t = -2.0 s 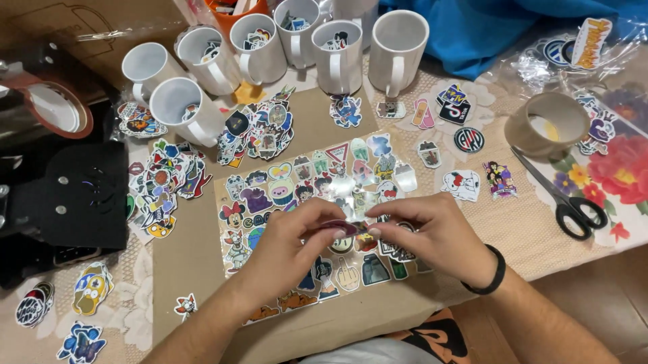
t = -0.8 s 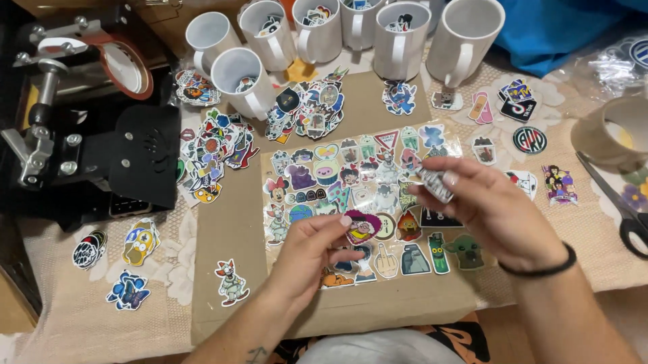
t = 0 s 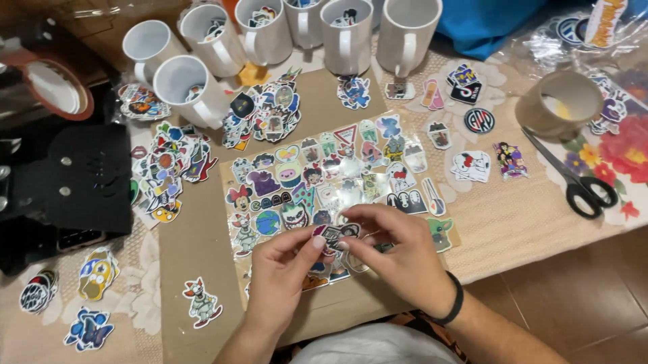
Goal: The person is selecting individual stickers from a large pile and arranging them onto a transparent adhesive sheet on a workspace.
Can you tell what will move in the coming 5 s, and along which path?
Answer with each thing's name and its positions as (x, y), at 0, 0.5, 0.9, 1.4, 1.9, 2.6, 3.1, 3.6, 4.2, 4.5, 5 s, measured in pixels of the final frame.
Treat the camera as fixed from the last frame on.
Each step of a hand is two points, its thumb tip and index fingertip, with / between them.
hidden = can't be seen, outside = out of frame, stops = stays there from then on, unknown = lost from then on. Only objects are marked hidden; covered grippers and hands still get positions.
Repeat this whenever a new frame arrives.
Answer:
magenta and yellow cartoon sticker: (324, 236) (341, 249) (355, 256) (469, 199) (512, 164) (511, 163) hidden hidden hidden hidden hidden
black and white astronaut sticker: (344, 235) (392, 233) (400, 259) (492, 219) (539, 171) (455, 210) stops
left hand: (320, 241)/(325, 227) (328, 254)/(330, 240) (343, 256)/(341, 246) (366, 263)/(367, 242) (293, 260)/(300, 253) (132, 296)/(134, 288) (204, 322)/(180, 283) (178, 268)/(170, 241) (179, 214)/(167, 213) (180, 207)/(173, 199) (173, 201)/(168, 191)
right hand: (342, 241)/(345, 216) (391, 243)/(387, 218) (391, 257)/(380, 252) (484, 206)/(474, 198) (521, 165)/(535, 147) (498, 174)/(505, 166) (318, 262)/(308, 248) (287, 273)/(278, 261) (177, 165)/(197, 134) (169, 163)/(188, 129) (185, 173)/(176, 162)

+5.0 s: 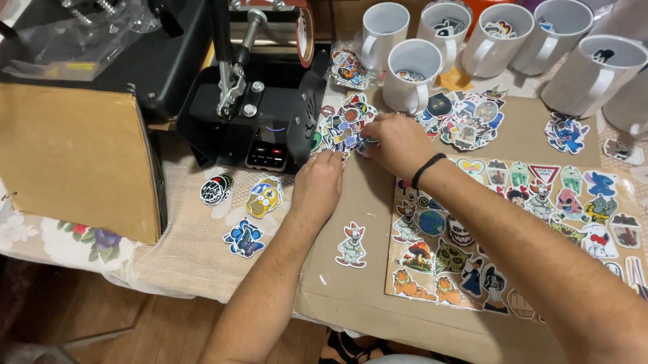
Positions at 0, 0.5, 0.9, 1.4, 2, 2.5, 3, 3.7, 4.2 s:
colorful spray can sticker: hidden hidden hidden (382, 158) (343, 191) stops
dark Starbucks cup sticker: hidden hidden hidden hidden hidden hidden hidden (501, 287) (545, 284)
left hand: (343, 167)/(341, 157) (348, 163)/(345, 147) (361, 172)/(361, 149) (350, 157)/(350, 137) (330, 148)/(342, 136) (331, 146)/(339, 132) (335, 147)/(342, 132) (434, 235)/(439, 235) (527, 281)/(518, 295)
right hand: (372, 147)/(368, 135) (378, 158)/(377, 142) (380, 152)/(380, 149) (389, 180)/(384, 174) (354, 202)/(355, 199) (384, 152)/(384, 138) (380, 143)/(386, 140) (520, 303)/(507, 306) (578, 313)/(566, 306)

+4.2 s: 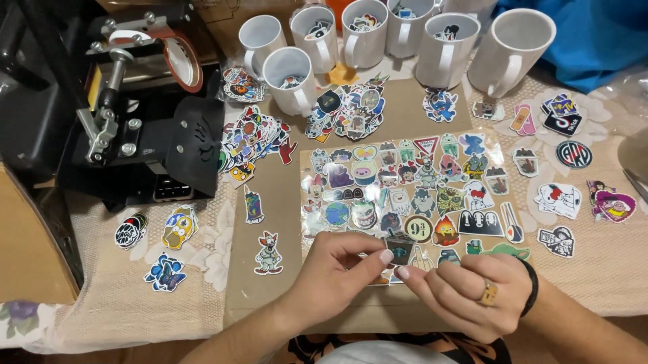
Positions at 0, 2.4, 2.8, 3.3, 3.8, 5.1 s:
dark Starbucks cup sticker: (399, 252) (407, 203) (321, 158) (307, 125) (354, 40) (409, 7)
left hand: (389, 252)/(389, 267) (131, 265)/(134, 233) (173, 245)/(177, 240) (184, 236)/(180, 240) (190, 231)/(187, 231) (217, 238)/(217, 238)
right hand: (418, 273)/(407, 269) (414, 199)/(413, 197) (336, 163)/(329, 154) (317, 128)/(315, 126) (363, 43)/(365, 47) (413, 3)/(416, 5)

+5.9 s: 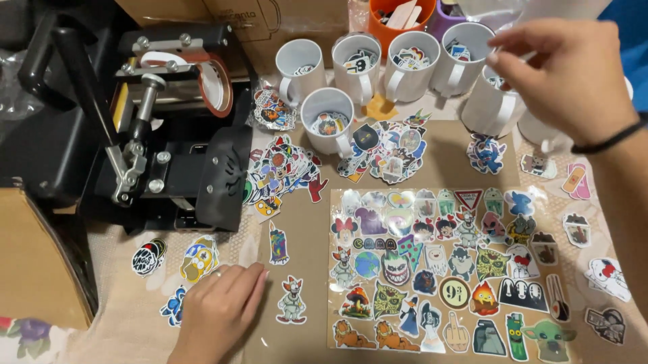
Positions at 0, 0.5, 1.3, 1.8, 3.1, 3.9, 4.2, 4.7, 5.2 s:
iced coffee cup sticker: (395, 166) (399, 160) (436, 350) (486, 354) hidden hidden hidden hidden hidden
round black cat sticker: (366, 136) (366, 136) (366, 136) (366, 136) (366, 136) (364, 125) (362, 129) (363, 129) (332, 191)
left hand: (262, 273)/(259, 272) (325, 267)/(321, 270) (423, 340)/(423, 338) (470, 351)/(464, 339) (327, 220)/(334, 210) (325, 208)/(332, 204) (320, 206)/(327, 202) (319, 205)/(326, 201) (327, 207)/(324, 186)
right hand: (490, 54)/(494, 48) (385, 171)/(393, 151) (421, 360)/(425, 339) (476, 360)/(473, 349) (403, 147)/(403, 136) (364, 136)/(357, 118) (363, 135)/(356, 119) (370, 121)/(368, 112) (353, 186)/(344, 177)

